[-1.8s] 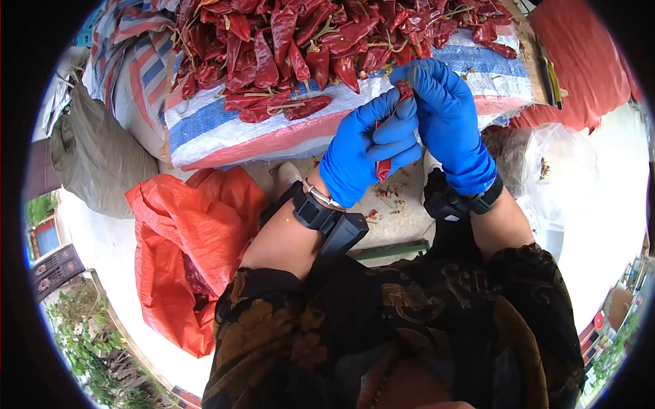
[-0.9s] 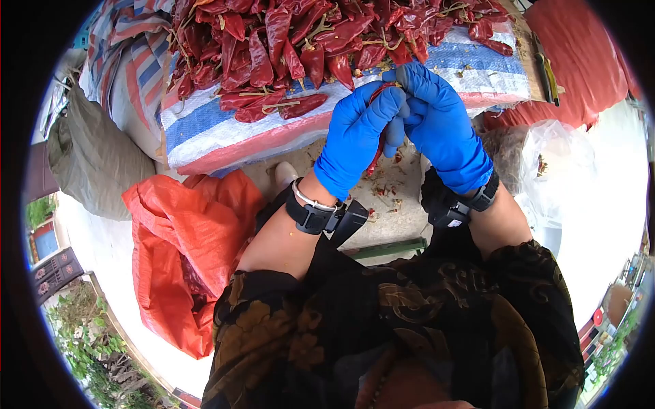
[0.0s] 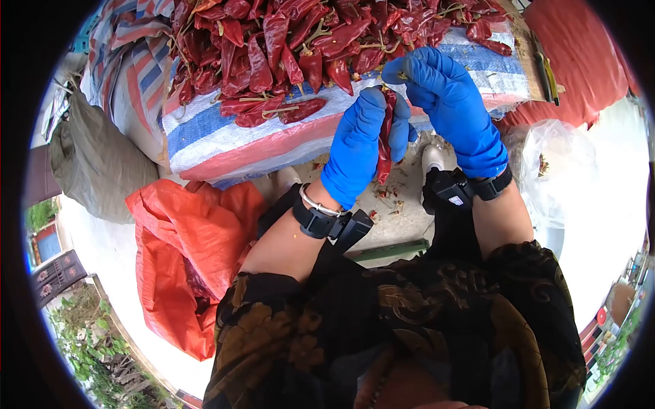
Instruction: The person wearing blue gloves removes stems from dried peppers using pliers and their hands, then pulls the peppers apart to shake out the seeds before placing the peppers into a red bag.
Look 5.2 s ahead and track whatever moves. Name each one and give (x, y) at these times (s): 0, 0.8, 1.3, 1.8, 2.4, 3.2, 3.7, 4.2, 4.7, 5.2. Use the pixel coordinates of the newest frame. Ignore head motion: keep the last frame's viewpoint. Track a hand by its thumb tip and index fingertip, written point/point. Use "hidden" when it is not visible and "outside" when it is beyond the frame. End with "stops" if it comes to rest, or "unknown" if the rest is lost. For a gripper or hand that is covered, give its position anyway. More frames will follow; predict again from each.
dried red pepper: (386, 135) (378, 125) (344, 107) (323, 106) hidden hidden hidden hidden hidden hidden
dried red pepper: hidden hidden hidden hidden hidden hidden hidden (209, 92) (307, 59) (363, 75)
left hand: (368, 88)/(404, 116) (381, 93)/(392, 102) (366, 105)/(362, 72) (354, 118)/(333, 80) (323, 118)/(321, 112) (310, 116)/(310, 107) (269, 113)/(288, 96) (263, 100)/(260, 100) (279, 101)/(264, 97) (350, 81)/(365, 79)
right hand: (417, 61)/(396, 64) (577, 131)/(581, 125) (536, 117)/(540, 102) (327, 99)/(307, 72) (162, 270)/(146, 253) (175, 149)/(173, 152) (230, 110)/(212, 98) (213, 87)/(199, 66) (339, 48)/(330, 32) (379, 61)/(362, 42)

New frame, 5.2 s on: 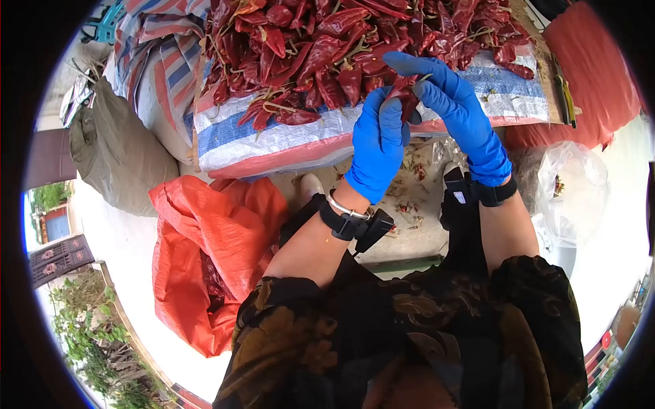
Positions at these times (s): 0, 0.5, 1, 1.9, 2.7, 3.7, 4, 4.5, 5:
dried red pepper: (404, 94) (447, 119) (427, 112) (426, 115) (424, 146) (422, 141) (406, 123) (401, 118) (407, 116)
dried red pepper: hidden hidden hidden hidden hidden hidden (449, 78) (441, 78) (464, 72)
left hand: (393, 99)/(403, 98) (440, 111)/(445, 114) (445, 124)/(424, 95) (432, 125)/(427, 110) (442, 117)/(448, 127) (426, 107)/(437, 113) (423, 109)/(425, 106) (422, 112)/(418, 103) (438, 121)/(425, 96)
right hand: (421, 83)/(405, 63) (465, 92)/(452, 86) (436, 88)/(433, 85) (441, 88)/(432, 97) (430, 98)/(431, 98) (482, 67)/(475, 65) (488, 72)/(499, 56) (448, 90)/(451, 80) (482, 75)/(480, 77)

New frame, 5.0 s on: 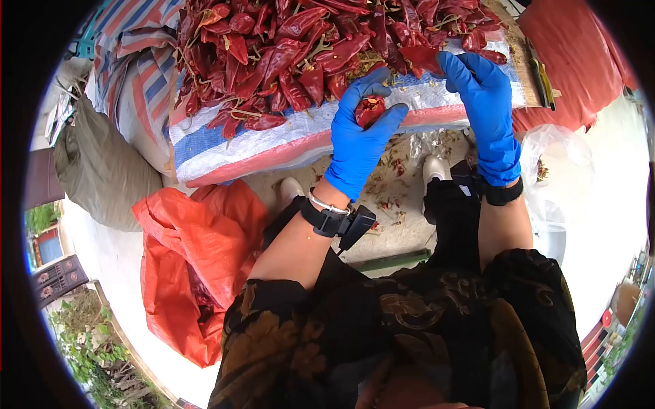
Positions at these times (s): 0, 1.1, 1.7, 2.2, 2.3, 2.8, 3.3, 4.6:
dried red pepper: (369, 110) (365, 121) (379, 122) (366, 111) (361, 110) (350, 111) (350, 109) (380, 117)
dried red pepper: (422, 59) (399, 109) (399, 106) hidden hidden hidden hidden hidden
dried red pepper: hidden hidden hidden hidden hidden (420, 59) (414, 76) (398, 103)
left hand: (402, 113)/(387, 88) (393, 108)/(401, 106) (405, 119)/(398, 100) (403, 114)/(386, 99) (397, 110)/(380, 97) (381, 108)/(375, 101) (380, 104)/(374, 98) (406, 115)/(385, 97)
right hand: (444, 61)/(444, 64) (414, 81)/(413, 94) (410, 83)/(406, 95) (469, 55)/(476, 40) (463, 61)/(476, 35) (427, 70)/(431, 34) (416, 70)/(421, 39) (409, 92)/(404, 84)

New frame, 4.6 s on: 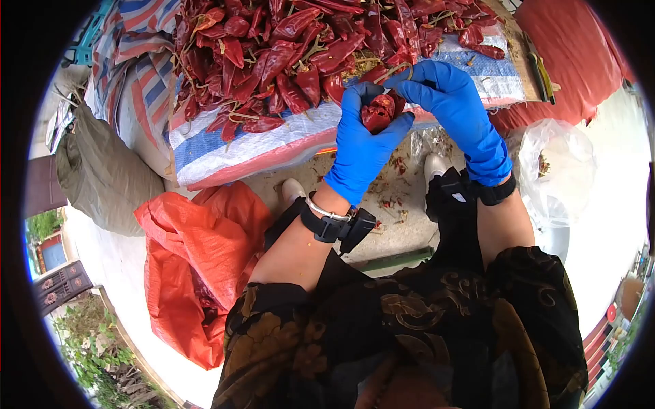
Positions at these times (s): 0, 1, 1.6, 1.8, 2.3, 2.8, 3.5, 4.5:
dried red pepper: (377, 116) (356, 116) (344, 113) (351, 111) (355, 117) (329, 234) (315, 403) (369, 396)
dried red pepper: (395, 101) (379, 114) hidden hidden hidden hidden hidden hidden
yellow and black pliers: (542, 75) (542, 75) (542, 75) (542, 75) (539, 63) (608, 119) outside outside
left hand: (403, 113)/(381, 95) (385, 108)/(384, 93) (367, 102)/(369, 99) (373, 102)/(376, 93) (380, 109)/(378, 101) (382, 232)/(359, 203) (351, 400)/outside (363, 384)/(387, 408)
right hand: (406, 89)/(400, 82) (461, 60)/(473, 43) (513, 70)/(526, 59) (532, 68)/(543, 61) (547, 73)/(547, 71) (589, 125)/(580, 121) outside (472, 384)/(488, 379)

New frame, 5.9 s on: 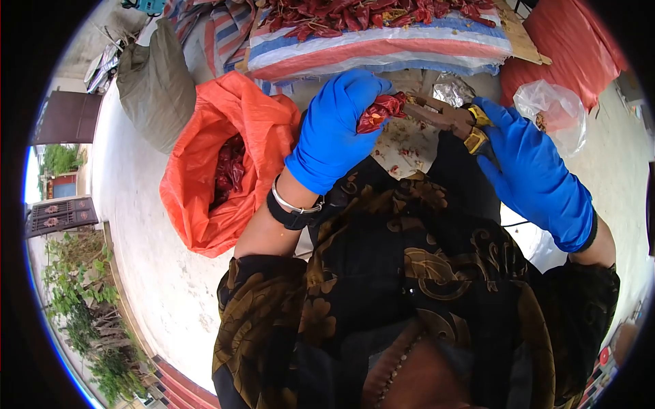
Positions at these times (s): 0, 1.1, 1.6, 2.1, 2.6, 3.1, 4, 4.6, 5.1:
dried red pepper: (377, 113) (348, 96) (372, 116) (361, 109) (349, 105) (376, 125) hidden hidden hidden
yellow and black pliers: (467, 126) (470, 119) (465, 122) (462, 135) (470, 130) (457, 137) (535, 65) (520, 31) (509, 14)
left hand: (374, 116)/(385, 88) (376, 113)/(368, 82) (372, 117)/(384, 89) (383, 116)/(381, 92) (374, 114)/(370, 86) (374, 127)/(392, 99) (225, 150)/(193, 141) (398, 48)/(385, 25) (432, 44)/(430, 33)
right hand: (492, 159)/(483, 123) (493, 156)/(480, 121) (481, 159)/(485, 132) (475, 172)/(477, 150) (481, 169)/(475, 128) (470, 175)/(478, 147) (510, 99)/(509, 109) (513, 55)/(517, 58) (511, 37)/(521, 38)

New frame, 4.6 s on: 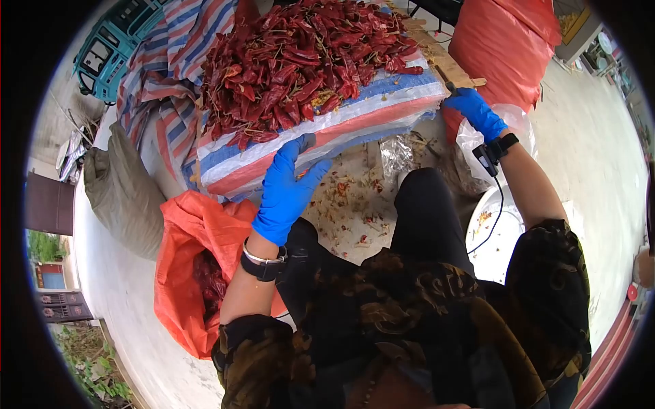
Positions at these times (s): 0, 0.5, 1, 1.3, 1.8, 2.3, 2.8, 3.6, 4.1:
dried red pepper: (410, 71) (410, 71) (407, 71) (398, 61) (295, 105) (310, 108) (324, 110) (309, 103) (308, 106)
yellow and black pliers: (446, 82) (433, 57) (415, 62) stops
left hand: (327, 165)/(310, 141) (363, 128)/(359, 114) (345, 123)/(344, 118) (343, 122)/(336, 109) (297, 109)/(302, 104) (307, 102)/(317, 103) (318, 107)/(324, 105) (314, 105)/(323, 104) (297, 98)/(320, 106)
right hand: (446, 101)/(450, 100) (440, 75)/(450, 71) (418, 74)/(417, 64) (409, 62)/(405, 51) (309, 100)/(301, 89) (320, 102)/(313, 95) (330, 96)/(324, 97) (351, 96)/(353, 94) (375, 71)/(379, 57)

